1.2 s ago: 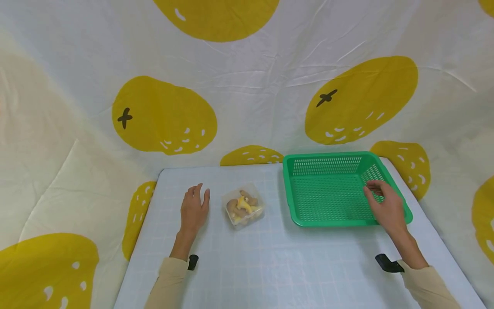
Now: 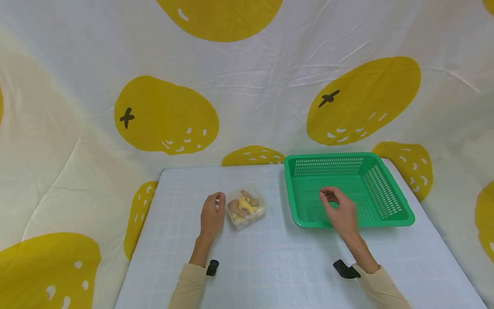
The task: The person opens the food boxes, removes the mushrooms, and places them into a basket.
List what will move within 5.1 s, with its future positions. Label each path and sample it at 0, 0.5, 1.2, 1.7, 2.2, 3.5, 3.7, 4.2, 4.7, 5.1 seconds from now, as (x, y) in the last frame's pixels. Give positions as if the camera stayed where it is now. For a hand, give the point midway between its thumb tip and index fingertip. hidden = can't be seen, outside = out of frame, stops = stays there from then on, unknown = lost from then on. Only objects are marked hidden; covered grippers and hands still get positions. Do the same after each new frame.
left hand: (222, 196) (224, 198) (226, 202) (227, 203) (229, 210) (237, 218) stops
right hand: (322, 194) (303, 198) (278, 210) (263, 220) (258, 223) (252, 221) stops

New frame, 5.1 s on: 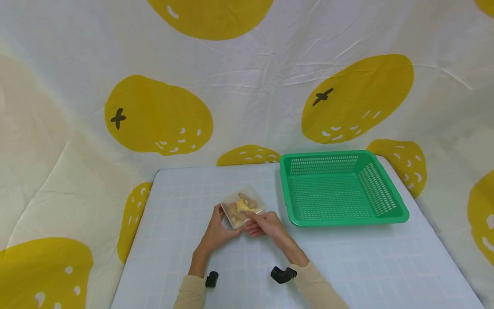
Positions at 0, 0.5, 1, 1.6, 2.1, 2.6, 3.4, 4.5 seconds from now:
left hand: (233, 218) (233, 218) (233, 218) (231, 217) (227, 214) (219, 208) stops
right hand: (245, 222) (246, 221) (246, 216) (251, 204) (252, 201) (251, 200) (246, 190) (246, 170)

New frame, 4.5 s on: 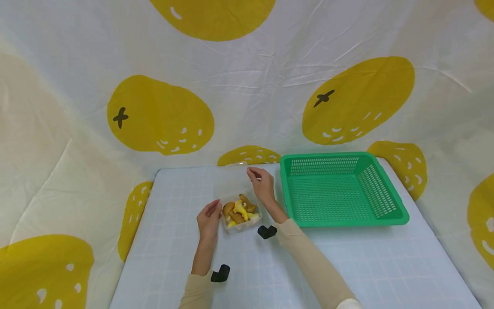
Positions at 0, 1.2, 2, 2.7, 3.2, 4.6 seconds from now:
yellow mushroom: (241, 209) (238, 209) (239, 208) (263, 195) (286, 188) (300, 205)
right hand: (246, 170) (237, 203) (240, 207) (267, 194) (292, 188) (306, 205)

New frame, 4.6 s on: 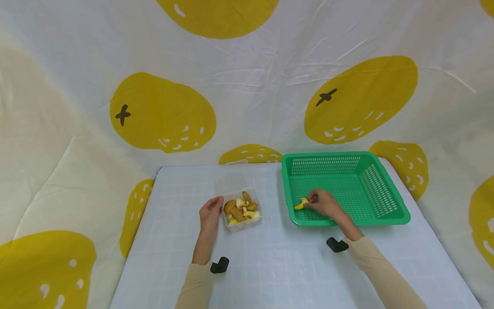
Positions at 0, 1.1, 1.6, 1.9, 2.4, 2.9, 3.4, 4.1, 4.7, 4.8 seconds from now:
yellow mushroom: (241, 203) (241, 203) (241, 203) (241, 203) (242, 204) (242, 203) (250, 201) (274, 192) (299, 189) (304, 189)
right hand: (307, 204) (280, 186) (259, 194) (251, 198) (243, 206) (242, 202) (250, 193) (276, 185) (304, 182) (309, 183)

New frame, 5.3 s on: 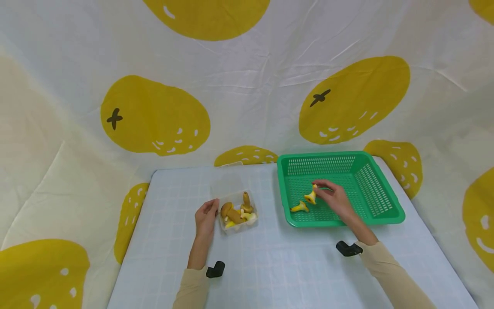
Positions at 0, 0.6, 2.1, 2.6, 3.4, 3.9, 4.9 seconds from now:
yellow mushroom: (312, 195) (315, 206) hidden (316, 202) stops
right hand: (314, 187) (313, 199) (288, 188) (270, 187) (244, 206) (238, 218) (251, 197)

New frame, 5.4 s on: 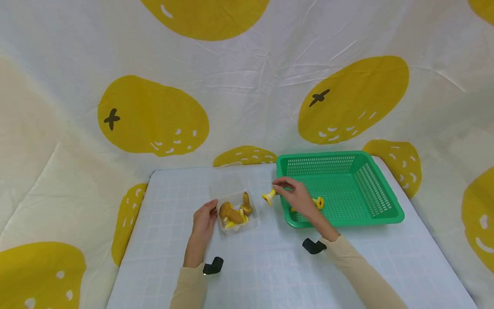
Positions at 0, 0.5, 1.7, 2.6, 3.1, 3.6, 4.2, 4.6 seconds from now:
yellow mushroom: (269, 196) (292, 188) (296, 197) stops
right hand: (273, 187) (298, 180) (300, 190) (276, 183) (255, 189) (245, 194) (239, 201) (240, 200)

